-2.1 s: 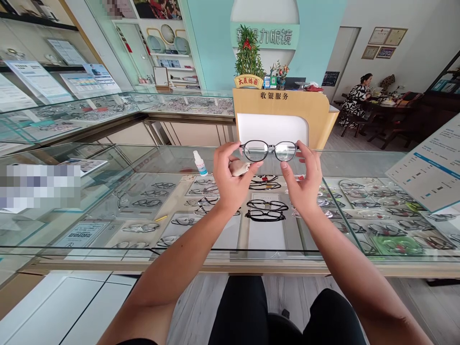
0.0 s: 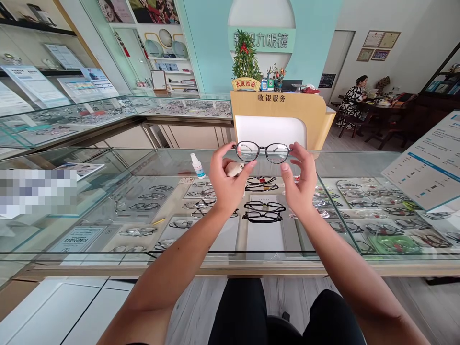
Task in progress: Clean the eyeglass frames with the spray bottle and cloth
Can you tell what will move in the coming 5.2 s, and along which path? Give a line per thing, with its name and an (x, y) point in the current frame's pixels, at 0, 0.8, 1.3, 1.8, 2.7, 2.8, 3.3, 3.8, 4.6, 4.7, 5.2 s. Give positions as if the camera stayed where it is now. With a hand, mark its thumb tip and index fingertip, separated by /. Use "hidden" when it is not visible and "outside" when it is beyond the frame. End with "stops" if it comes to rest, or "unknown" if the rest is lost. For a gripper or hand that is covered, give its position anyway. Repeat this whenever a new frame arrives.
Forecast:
black-framed eyeglasses: (262, 151) (264, 152) (264, 154) (265, 157) (265, 155) (265, 155) (263, 156) (270, 174) (262, 160) (263, 163) (268, 182)
cream cleaning cloth: (234, 170) (236, 170) (238, 172) (236, 173) (240, 175) (241, 175) (240, 178) (246, 183) (247, 183) (246, 176) (259, 188)
left hand: (255, 162)/(234, 146) (257, 162)/(237, 144) (256, 164)/(238, 148) (258, 167)/(238, 150) (259, 163)/(241, 146) (258, 163)/(240, 146) (255, 162)/(238, 146) (267, 176)/(260, 151) (270, 170)/(263, 169) (266, 167)/(262, 168) (262, 190)/(263, 192)
right hand: (283, 166)/(292, 142) (293, 156)/(288, 149) (291, 156)/(289, 153) (292, 155)/(288, 153) (293, 156)/(287, 156) (293, 155)/(287, 156) (287, 159)/(285, 160) (275, 172)/(272, 174) (269, 175)/(262, 175) (271, 174)/(265, 177) (291, 160)/(286, 166)

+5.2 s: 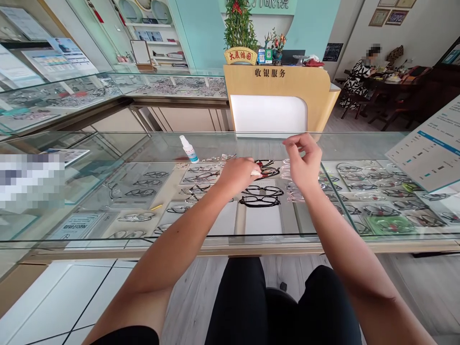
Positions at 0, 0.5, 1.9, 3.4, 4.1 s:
black-framed eyeglasses: (264, 166) (261, 165) (271, 141) (257, 142) (263, 141)
cream cleaning cloth: (255, 172) (252, 168) (251, 168) (238, 162) (239, 163)
left hand: (259, 175)/(260, 177) (251, 169)/(258, 171) (260, 158)/(270, 148) (251, 140)/(248, 145) (255, 143)/(249, 147)
right hand: (290, 141)/(284, 148) (289, 142)/(283, 149) (269, 150)/(270, 156) (274, 150)/(277, 157) (288, 144)/(296, 135)

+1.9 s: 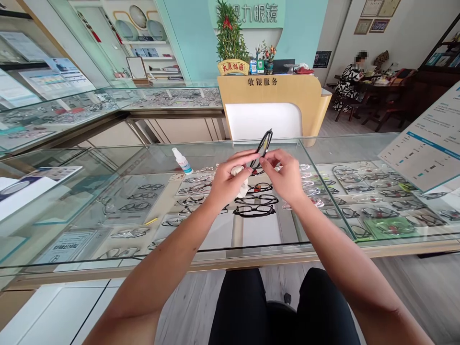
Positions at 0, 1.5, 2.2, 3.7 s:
black-framed eyeglasses: (262, 150) (249, 152) (255, 151) (276, 143)
cream cleaning cloth: (241, 180) (195, 179) hidden (209, 180)
left hand: (252, 168)/(262, 158) (242, 151)/(240, 155) (246, 154)/(242, 157) (225, 149)/(220, 152)
right hand: (261, 159)/(262, 165) (267, 159)/(270, 165) (280, 152)/(288, 142) (261, 164)/(260, 159)

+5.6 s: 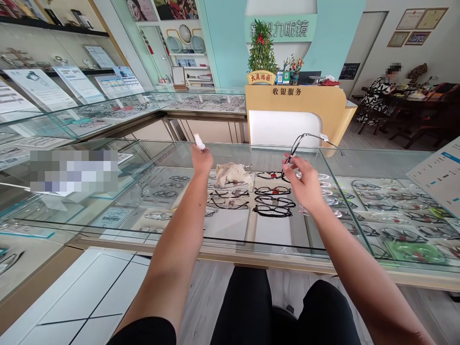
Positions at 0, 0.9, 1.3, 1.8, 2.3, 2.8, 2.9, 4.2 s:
black-framed eyeglasses: (298, 151) (277, 164) (274, 166) (289, 157) stops
small white spray bottle: hidden (256, 161) (258, 162) (264, 163) (205, 149) (202, 155) (202, 155) (205, 158)
right hand: (284, 165)/(281, 164) (274, 174)/(272, 183) (272, 175)/(264, 179) (285, 161)/(277, 169) (286, 161)/(277, 163) (286, 161)/(277, 166) (285, 161)/(277, 165) (284, 162)/(278, 169)

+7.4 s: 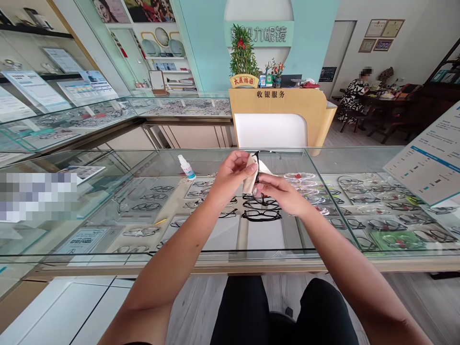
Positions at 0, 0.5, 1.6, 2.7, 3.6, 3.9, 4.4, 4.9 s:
left hand: (260, 165)/(250, 161) (262, 170)/(259, 173) (266, 174)/(261, 172) (264, 178)/(260, 170) (263, 172)/(262, 169) (268, 175)/(260, 173) (255, 160)/(253, 174) (266, 172)/(258, 175)
right hand: (254, 185)/(258, 195) (259, 182)/(257, 193) (259, 183)/(257, 196) (264, 179)/(256, 192) (266, 175)/(261, 191) (262, 180)/(256, 195) stops

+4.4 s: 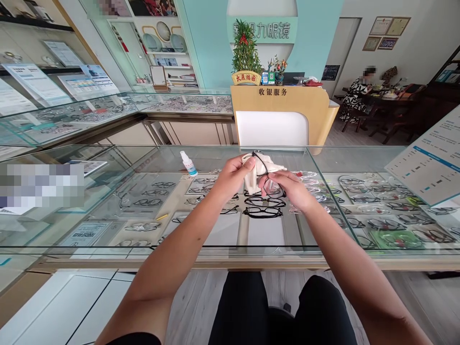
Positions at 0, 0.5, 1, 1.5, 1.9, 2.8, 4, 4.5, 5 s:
black-framed eyeglasses: (266, 173) (263, 174) (270, 165) (271, 164) (271, 165) (272, 162) (272, 163) (281, 157) (290, 154)
cream cleaning cloth: (257, 170) (258, 169) (254, 169) (264, 186) (262, 187) (267, 187) (268, 185) (266, 179) (271, 170)
left hand: (257, 157)/(255, 171) (268, 169)/(260, 172) (249, 151)/(252, 164) (269, 168)/(258, 185) (273, 173)/(264, 185) (280, 193)/(272, 179) (278, 179)/(272, 174) (261, 160)/(264, 170) (276, 176)/(285, 168)
right hand: (265, 174)/(260, 190) (263, 175)/(258, 191) (273, 167)/(260, 178) (274, 168)/(262, 177) (272, 169)/(258, 176) (272, 166)/(260, 172) (273, 164)/(256, 163) (281, 161)/(267, 169) (278, 167)/(271, 159)

